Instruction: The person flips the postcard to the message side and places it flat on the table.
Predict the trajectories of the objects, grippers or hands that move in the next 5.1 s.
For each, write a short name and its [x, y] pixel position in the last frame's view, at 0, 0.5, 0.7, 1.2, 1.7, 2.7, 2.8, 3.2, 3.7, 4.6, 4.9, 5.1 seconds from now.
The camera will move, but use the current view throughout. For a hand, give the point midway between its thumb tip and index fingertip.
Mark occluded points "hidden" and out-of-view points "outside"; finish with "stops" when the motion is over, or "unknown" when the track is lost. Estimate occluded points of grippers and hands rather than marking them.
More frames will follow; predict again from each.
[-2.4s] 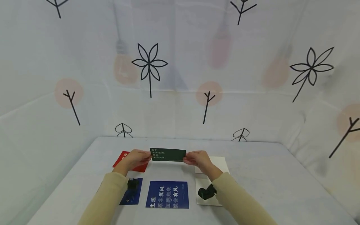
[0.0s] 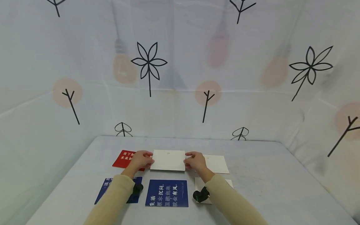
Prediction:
left hand: [158, 159] [159, 160] [159, 161] [159, 161] [159, 162] [157, 159] [156, 160] [158, 163] [158, 167] [155, 181] [155, 186] [155, 187]
right hand: [190, 159] [190, 161] [190, 161] [189, 162] [189, 162] [184, 162] [184, 163] [183, 167] [180, 175] [183, 188] [186, 189] [187, 191]

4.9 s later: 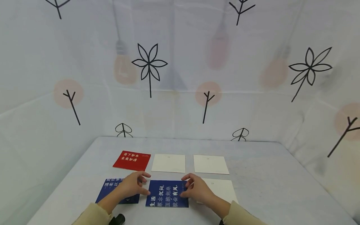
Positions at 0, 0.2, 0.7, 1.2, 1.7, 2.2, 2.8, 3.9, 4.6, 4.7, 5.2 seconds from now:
blue postcard with large white text: [168, 194] [168, 194] [168, 193] [167, 194] [168, 193] [167, 188] [166, 184] stops
right hand: [186, 189] [188, 191] [189, 191] [189, 191] [189, 190] [189, 189] [189, 185] [191, 178] [190, 180] stops

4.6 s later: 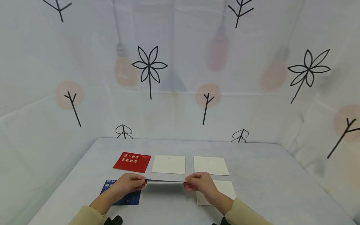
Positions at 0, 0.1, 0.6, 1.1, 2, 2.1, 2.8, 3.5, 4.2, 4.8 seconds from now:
blue postcard with large white text: [165, 181] [166, 181] [164, 184] [164, 187] [164, 192] [164, 193] [165, 194] [166, 195] [161, 188] [161, 188]
left hand: [151, 182] [151, 181] [151, 182] [151, 183] [151, 188] [152, 188] [152, 189] [152, 188] [148, 177] [140, 170]
right hand: [190, 181] [190, 181] [189, 181] [188, 184] [189, 191] [189, 191] [189, 193] [189, 191] [184, 181] [175, 176]

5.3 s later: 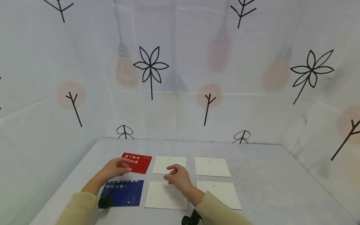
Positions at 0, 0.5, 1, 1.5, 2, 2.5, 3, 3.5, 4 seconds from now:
red postcard with white back: [134, 162] [134, 162] [134, 162] [134, 162] [134, 161] [135, 161] [132, 160] [131, 157] [131, 155]
left hand: [135, 167] [131, 164] [127, 161] [127, 160] [125, 160] [126, 160] [125, 157] [120, 156] [119, 154]
right hand: [170, 175] [165, 171] [160, 166] [155, 162] [150, 163] [153, 162] [151, 163] [151, 159] [152, 154]

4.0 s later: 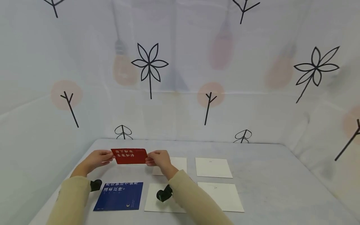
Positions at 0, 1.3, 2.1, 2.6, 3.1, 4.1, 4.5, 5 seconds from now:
red postcard with white back: [130, 156] [130, 159] [131, 162] stops
left hand: [117, 156] [117, 160] [119, 164] [119, 166] [118, 167] [118, 166] [119, 169] [114, 178]
right hand: [152, 156] [152, 157] [151, 163] [151, 165] [151, 165] [146, 164] [143, 168] [142, 173]

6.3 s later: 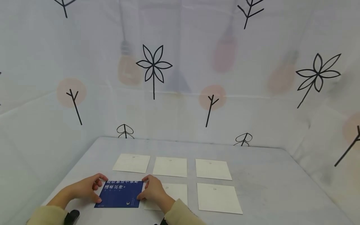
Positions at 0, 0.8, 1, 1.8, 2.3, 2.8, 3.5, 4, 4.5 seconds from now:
blue postcard with crescent moon: [120, 194] [120, 190] [120, 185] [117, 175] [116, 177] [115, 181] [116, 186] [117, 190] [117, 191]
left hand: [108, 192] [108, 185] [107, 181] [103, 175] [100, 180] [101, 182] [102, 185] [104, 188] [104, 190]
right hand: [144, 191] [144, 187] [144, 186] [142, 175] [141, 178] [140, 180] [142, 183] [143, 186] [143, 188]

